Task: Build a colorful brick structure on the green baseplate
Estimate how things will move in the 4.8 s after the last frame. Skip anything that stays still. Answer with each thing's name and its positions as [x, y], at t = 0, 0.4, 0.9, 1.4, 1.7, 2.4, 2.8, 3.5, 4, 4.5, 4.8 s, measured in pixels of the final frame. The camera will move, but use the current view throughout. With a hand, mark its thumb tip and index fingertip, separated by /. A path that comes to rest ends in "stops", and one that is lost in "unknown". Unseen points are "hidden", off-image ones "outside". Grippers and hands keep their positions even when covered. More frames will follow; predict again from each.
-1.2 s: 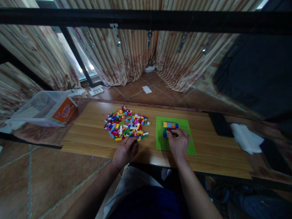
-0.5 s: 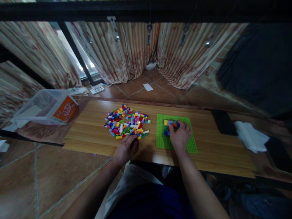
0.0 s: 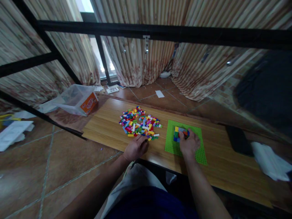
small lime green brick: hidden hidden hidden hidden hidden [186, 138] [202, 144] [187, 135] [186, 135] [186, 136] hidden
left hand: [146, 143]/[149, 140] [144, 143]/[147, 142] [137, 139]/[141, 141] [139, 139]/[142, 139] [138, 138]/[141, 139] [140, 137]/[141, 139] stops
right hand: [182, 132]/[188, 129] [161, 131]/[160, 128] [138, 132]/[139, 129] [144, 131]/[143, 129] [145, 129]/[144, 129] [184, 140]/[187, 134] [199, 145]/[203, 140] [187, 137]/[187, 133] [186, 137]/[186, 134] [187, 139]/[188, 134] [193, 135]/[193, 133]

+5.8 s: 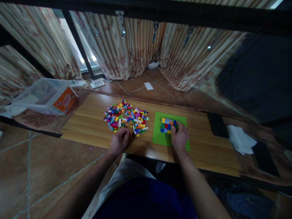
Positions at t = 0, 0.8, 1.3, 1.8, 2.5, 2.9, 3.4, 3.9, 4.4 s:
small dark brick: [133, 135] hidden hidden hidden hidden [133, 134] [176, 126] [172, 124] [171, 124]
left hand: [128, 133]/[129, 134] [134, 140]/[133, 137] [128, 135]/[132, 133] [129, 136]/[132, 132] [131, 136]/[132, 132] stops
right hand: [173, 126]/[176, 123] [150, 131]/[147, 129] [143, 134]/[142, 132] [139, 131]/[137, 132] [134, 135]/[132, 133] [134, 136]/[132, 135] [176, 127]/[174, 126] [173, 125]/[172, 125] [173, 125]/[172, 125]

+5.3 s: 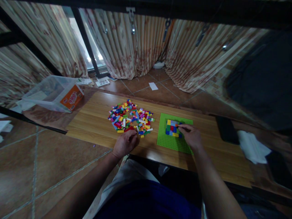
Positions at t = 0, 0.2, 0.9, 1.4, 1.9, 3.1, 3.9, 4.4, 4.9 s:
small yellow brick: hidden hidden hidden hidden hidden hidden [142, 137] [142, 137] [149, 138]
right hand: [178, 127]/[178, 127] [178, 127]/[178, 127] [179, 127]/[179, 127] [178, 127]/[178, 127] [178, 128]/[177, 127] [179, 127]/[179, 127] [180, 127]/[179, 127] [148, 137]/[146, 136] [140, 136]/[139, 137]

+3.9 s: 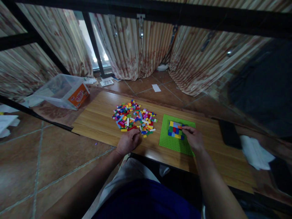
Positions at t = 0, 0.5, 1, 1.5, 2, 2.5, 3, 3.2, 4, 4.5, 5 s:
small yellow brick: [145, 136] [145, 136] [151, 138] [159, 140] [176, 136] [174, 131] hidden hidden hidden hidden hidden
right hand: [182, 129]/[181, 128] [151, 137]/[149, 136] [143, 135]/[142, 137] [160, 142]/[157, 139] [178, 137]/[175, 136] [175, 132]/[173, 131] [175, 132]/[172, 131] [176, 132]/[174, 130] [175, 129]/[185, 125] [175, 130]/[184, 126] [180, 132]/[184, 128]

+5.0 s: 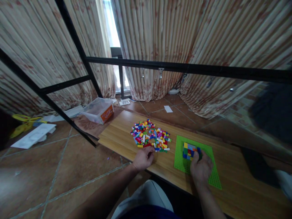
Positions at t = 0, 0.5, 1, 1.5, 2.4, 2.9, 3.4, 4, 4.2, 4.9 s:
long white brick: [144, 139] [148, 141] [153, 143] [158, 145] [188, 159] [188, 157] stops
left hand: [152, 154]/[156, 154] [146, 139]/[144, 139] [147, 140]/[147, 140] [157, 147]/[158, 148] [187, 158]/[189, 160] [186, 157]/[189, 155] stops
right hand: [196, 154]/[201, 150] [194, 154]/[198, 151] [194, 154]/[196, 150] [199, 154]/[198, 151] [198, 164]/[196, 159] [194, 160]/[191, 158] [196, 159]/[193, 158] [199, 160]/[196, 158] [198, 160]/[195, 158] [199, 163]/[193, 158]

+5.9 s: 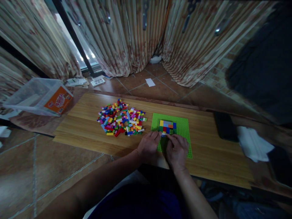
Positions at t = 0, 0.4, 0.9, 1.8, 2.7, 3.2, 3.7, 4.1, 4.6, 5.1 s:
long light blue brick: hidden hidden hidden hidden hidden hidden [147, 130] [168, 144] [169, 136] [171, 136]
left hand: [160, 141]/[162, 134] [159, 140]/[162, 133] [159, 142]/[163, 133] [150, 138]/[153, 130] [129, 116]/[129, 116] [128, 116]/[129, 118] [143, 128]/[144, 127] [165, 143]/[167, 144] [160, 141]/[165, 135] [162, 143]/[167, 135]
right hand: [171, 139]/[166, 136] [171, 139]/[166, 135] [170, 139]/[166, 134] [170, 139]/[169, 135] [172, 138]/[169, 135] [172, 138]/[169, 135] [171, 139]/[169, 135] [172, 149]/[169, 143] [175, 138]/[172, 136] [176, 137]/[173, 135]

